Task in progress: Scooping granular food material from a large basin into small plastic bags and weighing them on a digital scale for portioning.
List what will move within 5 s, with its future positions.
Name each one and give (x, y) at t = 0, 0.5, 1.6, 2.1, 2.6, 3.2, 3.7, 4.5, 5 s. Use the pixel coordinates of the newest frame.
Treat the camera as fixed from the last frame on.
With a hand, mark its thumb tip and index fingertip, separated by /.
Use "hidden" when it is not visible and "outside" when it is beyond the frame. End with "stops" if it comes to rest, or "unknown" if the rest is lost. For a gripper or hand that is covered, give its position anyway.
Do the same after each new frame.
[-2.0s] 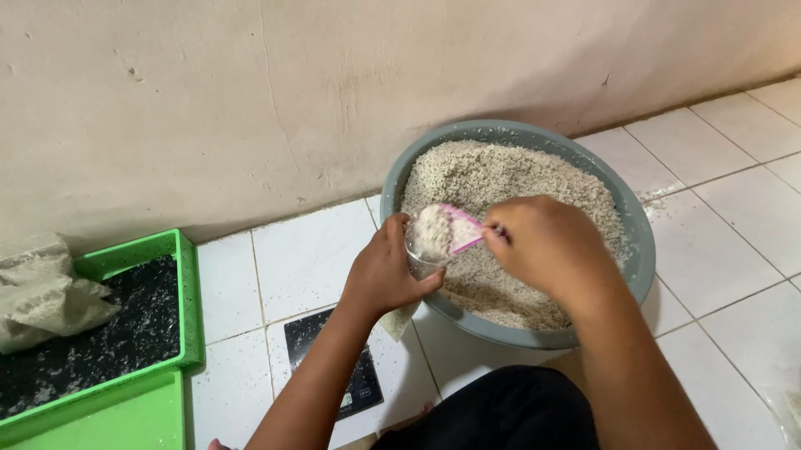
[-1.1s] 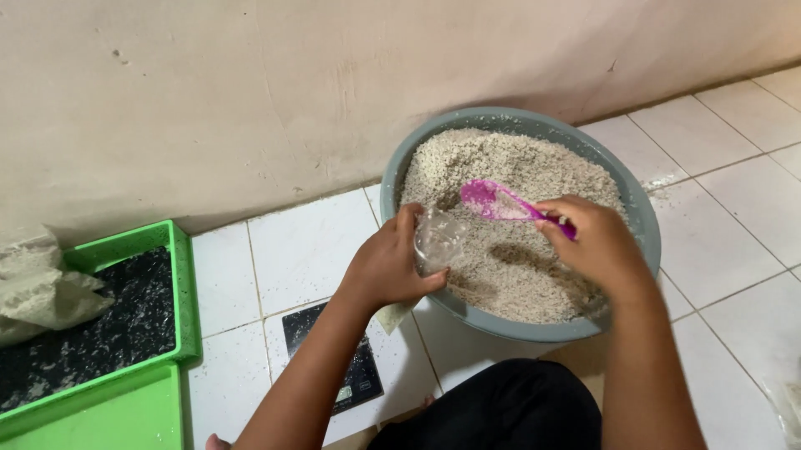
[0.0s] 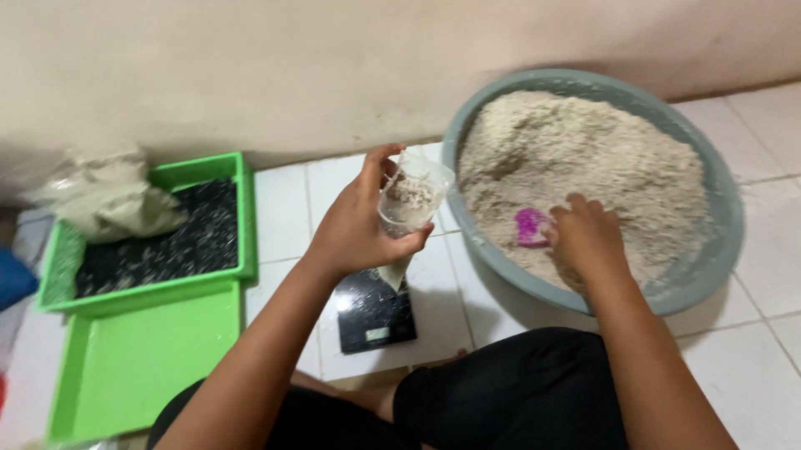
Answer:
small clear plastic bag: (409, 206) (288, 268) (369, 281) (358, 280) stops
left hand: (422, 235)/(399, 150) (297, 300)/(272, 234) (360, 266)/(349, 272) (350, 266)/(330, 280) (319, 239)/(315, 272) (328, 278)/(313, 287) (347, 312)/(338, 263) (332, 290)/(326, 279) (326, 283)/(319, 282)
right hand: (553, 235)/(554, 217) (309, 254)/(307, 256) (389, 258)/(388, 260) (374, 256)/(380, 258) (392, 254)/(398, 266) (409, 294)/(415, 287) (382, 310)/(384, 275) (427, 274)/(424, 264) (568, 249)/(574, 254)

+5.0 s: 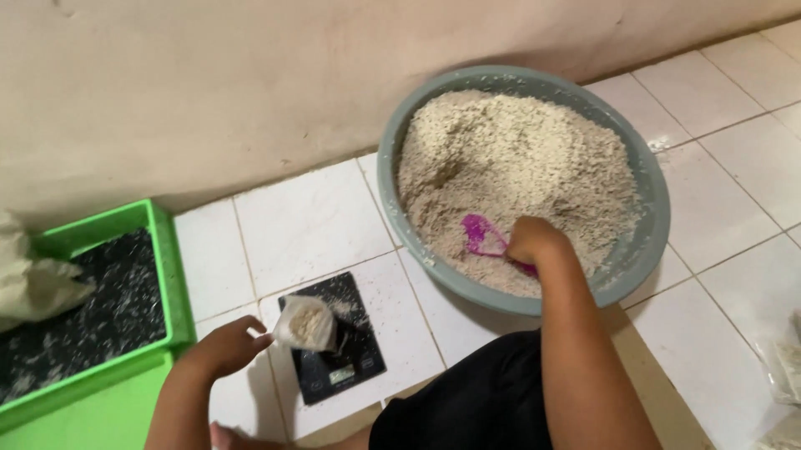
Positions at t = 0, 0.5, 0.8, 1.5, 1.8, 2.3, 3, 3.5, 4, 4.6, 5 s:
pink plastic scoop: (494, 243) (485, 205) (486, 218) (488, 212) (487, 208) (345, 281) (313, 310) (279, 319) (379, 257) (370, 253) (492, 211)
small clear plastic bag: (307, 325) (307, 325) (307, 325) (307, 325) (307, 325) (291, 341) (293, 346) (286, 345) (291, 333) (296, 335) (302, 327)
left hand: (272, 337)/(264, 335) (271, 331)/(263, 331) (271, 332)/(263, 329) (270, 331)/(265, 336) (258, 313)/(246, 318) (269, 333)/(258, 337) (263, 323)/(266, 329) (260, 324)/(262, 333) (256, 329)/(261, 336) (274, 328)/(267, 348) (276, 323)/(282, 336)
right hand: (515, 255)/(521, 257) (487, 212)/(481, 226) (504, 227)/(503, 235) (508, 224)/(508, 232) (512, 225)/(508, 227) (373, 290)/(376, 296) (332, 303)/(341, 313) (305, 315)/(313, 333) (411, 273)/(403, 279) (402, 277)/(392, 269) (495, 231)/(509, 204)

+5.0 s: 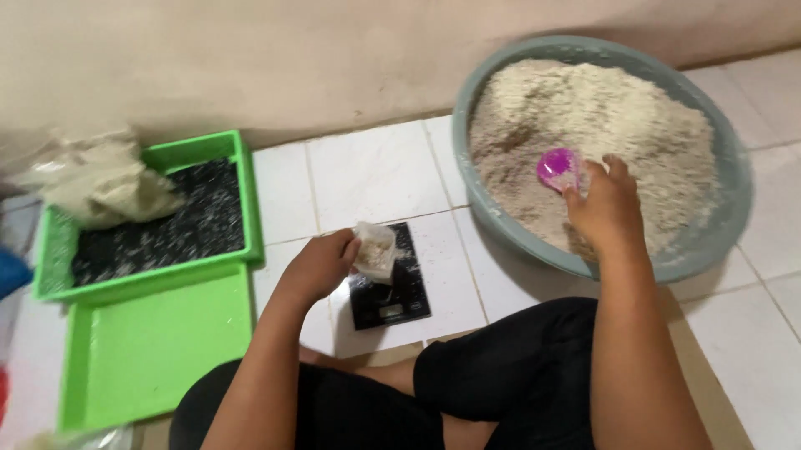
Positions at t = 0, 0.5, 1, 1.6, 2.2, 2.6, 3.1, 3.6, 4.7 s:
pink plastic scoop: (566, 174) (547, 187) stops
small clear plastic bag: (374, 251) (308, 276) (309, 285) (368, 268) (375, 263) (372, 265) (370, 266) (373, 265) (373, 256)
left hand: (356, 241)/(355, 256) (289, 261)/(290, 281) (292, 278)/(288, 292) (349, 254)/(335, 275) (365, 242)/(349, 264) (356, 242)/(340, 275) (347, 238)/(341, 280) (333, 278)/(318, 291) (359, 287)/(350, 258)
right hand: (567, 192)/(586, 168) (326, 255)/(334, 265) (318, 266)/(327, 272) (389, 250)/(392, 260) (394, 242)/(405, 250) (382, 247)/(400, 245) (382, 244)/(400, 242) (396, 233)/(408, 239) (389, 233)/(395, 235)

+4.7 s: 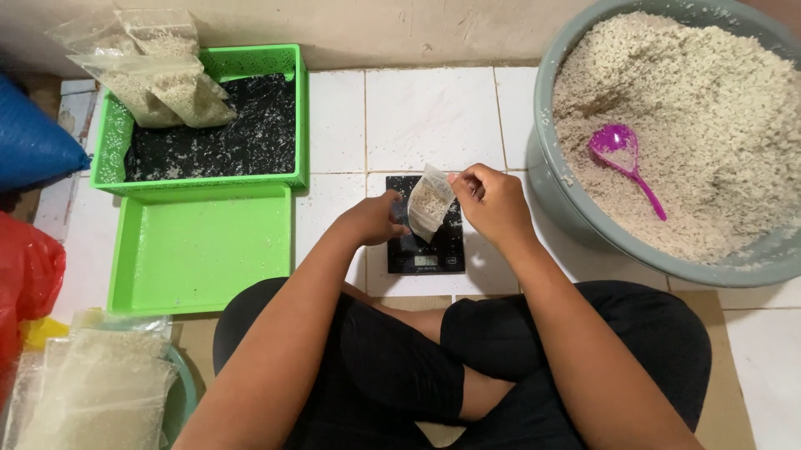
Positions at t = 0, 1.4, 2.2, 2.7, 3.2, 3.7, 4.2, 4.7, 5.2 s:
pink plastic scoop: (626, 164) (682, 128) (659, 152) (661, 142) (506, 172) (452, 188) (436, 182) (512, 145) (567, 139)
left hand: (405, 232)/(398, 202) (379, 216)/(365, 216) (375, 216)/(362, 217) (378, 194)/(366, 203) (415, 183)/(398, 187) (414, 192)/(405, 199) (416, 191)/(405, 200) (397, 170)/(390, 191) (382, 209)/(358, 226)
right hand: (455, 182)/(458, 185) (697, 160)/(677, 157) (682, 168)/(665, 168) (685, 157)/(669, 168) (542, 186)/(528, 181) (481, 188)/(485, 193) (470, 169)/(478, 185) (559, 161)/(541, 167) (604, 157)/(588, 165)

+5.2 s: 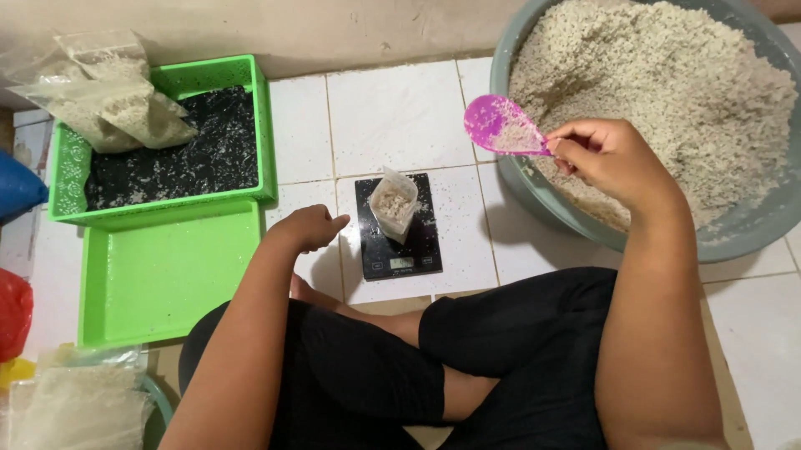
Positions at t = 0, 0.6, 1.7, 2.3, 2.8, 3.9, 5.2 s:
pink plastic scoop: (517, 131) (564, 117) (596, 103) (400, 194) (393, 201) (431, 184) (657, 125)
left hand: (347, 217)/(326, 236) (349, 219)/(329, 235) (352, 212)/(334, 219) (380, 204)/(370, 215) (377, 197)/(376, 218) (362, 185)/(361, 205) (336, 211)/(322, 230)
right hand: (556, 146)/(542, 155) (583, 137)/(578, 135) (630, 127)/(622, 115) (431, 202)/(430, 213) (425, 200)/(429, 220) (471, 200)/(464, 198) (694, 157)/(680, 151)

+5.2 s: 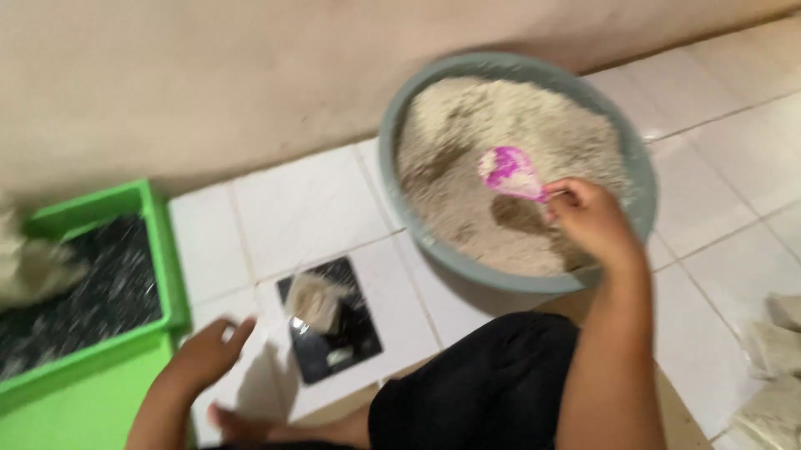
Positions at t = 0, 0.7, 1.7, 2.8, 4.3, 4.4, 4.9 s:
pink plastic scoop: (519, 177) (506, 152) (298, 300) (330, 285) (332, 274) (330, 276) (397, 214)
left hand: (254, 321)/(244, 342) (265, 315)/(254, 336) (283, 305)/(286, 314) (258, 291)/(272, 307) (235, 282)/(262, 304) (234, 282)/(261, 302) (241, 296)/(232, 317)
right hand: (555, 199)/(544, 195) (528, 183)/(524, 168) (328, 306)/(333, 323) (374, 297)/(366, 287) (369, 283)/(358, 267) (369, 287)/(357, 269) (445, 232)/(426, 219)

